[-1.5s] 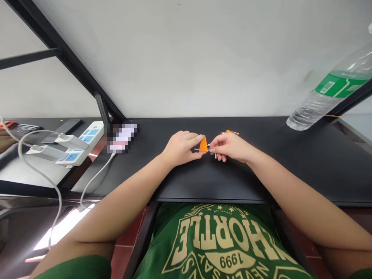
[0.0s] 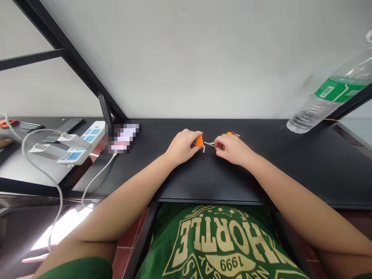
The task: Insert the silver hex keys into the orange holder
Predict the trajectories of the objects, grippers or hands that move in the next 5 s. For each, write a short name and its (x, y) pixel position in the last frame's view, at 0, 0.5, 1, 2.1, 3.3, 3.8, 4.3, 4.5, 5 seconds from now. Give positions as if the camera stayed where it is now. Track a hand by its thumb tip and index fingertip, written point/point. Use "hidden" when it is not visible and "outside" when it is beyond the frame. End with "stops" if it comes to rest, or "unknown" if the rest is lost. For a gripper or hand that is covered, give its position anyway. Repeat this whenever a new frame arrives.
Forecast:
orange hex key holder: (199, 142) (199, 142) (200, 143) (205, 146) (198, 146) (200, 148) (200, 149) (205, 153) (201, 146)
left hand: (199, 145)/(202, 134) (199, 146)/(201, 135) (200, 147)/(202, 136) (205, 151)/(205, 148) (196, 150)/(199, 141) (197, 150)/(200, 143) (199, 151)/(201, 145) (204, 153)/(204, 148) (200, 150)/(203, 143)
right hand: (219, 149)/(218, 150) (218, 150)/(217, 150) (218, 149)/(218, 149) (201, 147)/(211, 147) (219, 153)/(220, 153) (215, 154)/(216, 154) (208, 152)/(214, 152) (204, 149)/(210, 149) (213, 146)/(215, 147)

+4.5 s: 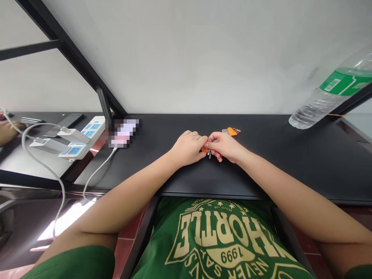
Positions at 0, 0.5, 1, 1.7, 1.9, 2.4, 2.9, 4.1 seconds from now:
orange hex key holder: (205, 148) (200, 142) (198, 139) (201, 143) (200, 143) (202, 146) (202, 145) (205, 146)
silver hex key: hidden hidden (217, 141) (210, 145) (210, 143) (211, 145) (211, 144) hidden
left hand: (203, 148)/(203, 143) (199, 145)/(202, 138) (196, 142)/(201, 134) (199, 147)/(204, 139) (199, 147)/(204, 139) (200, 150)/(205, 142) (201, 149)/(205, 140) (205, 151)/(205, 147)
right hand: (203, 144)/(209, 144) (213, 141)/(214, 142) (224, 143)/(224, 145) (217, 151)/(217, 150) (218, 150)/(217, 149) (216, 149)/(217, 147) (216, 146)/(218, 145) (206, 145)/(210, 144)

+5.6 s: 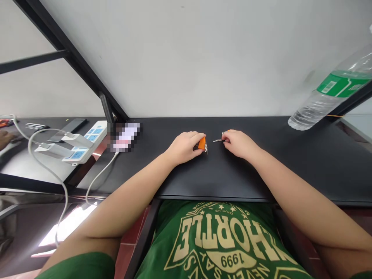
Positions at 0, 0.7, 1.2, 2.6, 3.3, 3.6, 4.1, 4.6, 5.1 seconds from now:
orange hex key holder: (202, 143) (203, 146) (203, 147) (206, 151) (203, 145) (203, 145) (203, 146) (204, 146) (206, 148)
silver hex key: (219, 140) (216, 150) (212, 147) hidden hidden hidden hidden hidden hidden
left hand: (200, 148)/(205, 137) (201, 150)/(206, 139) (201, 151)/(206, 140) (206, 154)/(209, 148) (202, 150)/(207, 140) (201, 150)/(207, 140) (202, 149)/(207, 140) (203, 150)/(208, 141) (207, 153)/(211, 143)
right hand: (228, 142)/(224, 144) (223, 155)/(224, 154) (219, 154)/(218, 153) (208, 146)/(211, 148) (225, 141)/(223, 145) (226, 140)/(224, 145) (224, 151)/(225, 151) (218, 148)/(218, 149) (212, 146)/(217, 146)

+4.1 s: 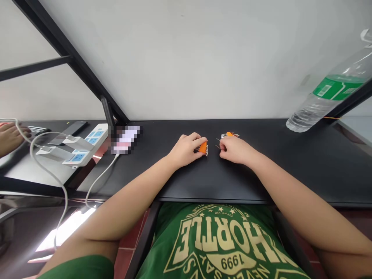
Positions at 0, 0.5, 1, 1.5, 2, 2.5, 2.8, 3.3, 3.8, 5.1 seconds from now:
thin silver hex key: hidden hidden hidden hidden hidden (220, 142) (214, 145) (216, 155) (214, 145) (213, 138)
right hand: (224, 153)/(225, 153) (218, 150)/(218, 151) (211, 148)/(217, 149) (210, 147)/(213, 146) (210, 148)/(215, 150) (226, 148)/(226, 149) (221, 149)/(222, 148) (222, 155)/(222, 153) (221, 147)/(216, 142) (218, 142)/(219, 140)

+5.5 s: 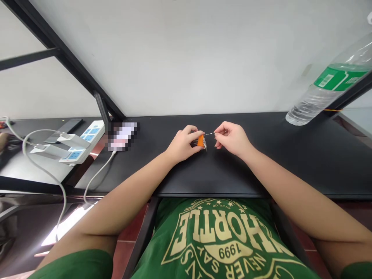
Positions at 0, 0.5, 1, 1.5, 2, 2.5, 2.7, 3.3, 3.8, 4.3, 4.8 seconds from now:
orange hex key holder: (201, 141) (201, 141) (201, 140) (202, 142) (203, 142) (198, 143) (199, 142) (196, 142) (192, 131) (192, 131) hidden
orange holder with hex key set: (228, 130) (228, 130) (228, 130) (228, 130) (228, 130) (228, 130) (228, 130) (226, 129) (212, 139) (200, 141) (194, 136)
left hand: (200, 146)/(205, 135) (201, 146)/(205, 134) (201, 146)/(205, 134) (201, 145)/(206, 135) (201, 146)/(206, 134) (201, 146)/(203, 136) (202, 145)/(204, 138) (198, 143)/(203, 135) (202, 146)/(202, 138) (201, 147)/(200, 142) (195, 142)/(197, 131)
right hand: (215, 138)/(216, 135) (215, 137)/(217, 135) (216, 138)/(217, 136) (206, 137)/(210, 136) (203, 137)/(206, 140) (207, 145)/(205, 140) (206, 148)/(203, 143) (225, 125)/(227, 125) (220, 140)/(219, 140) (208, 146)/(207, 141) (218, 142)/(218, 140)

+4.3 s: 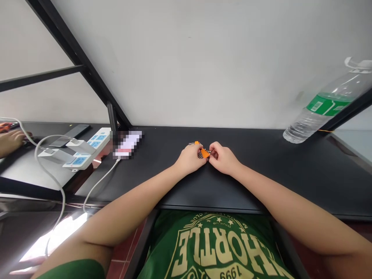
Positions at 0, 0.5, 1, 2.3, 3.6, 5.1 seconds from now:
long silver hex key: hidden (213, 151) (206, 155) (211, 157) hidden hidden
left hand: (205, 159)/(204, 154) (199, 154)/(201, 143) (205, 157)/(208, 145) stops
right hand: (211, 158)/(211, 154) (221, 155)/(221, 153) (212, 155)/(211, 149) (215, 153)/(215, 150) (213, 153)/(212, 148) (213, 153)/(210, 148)

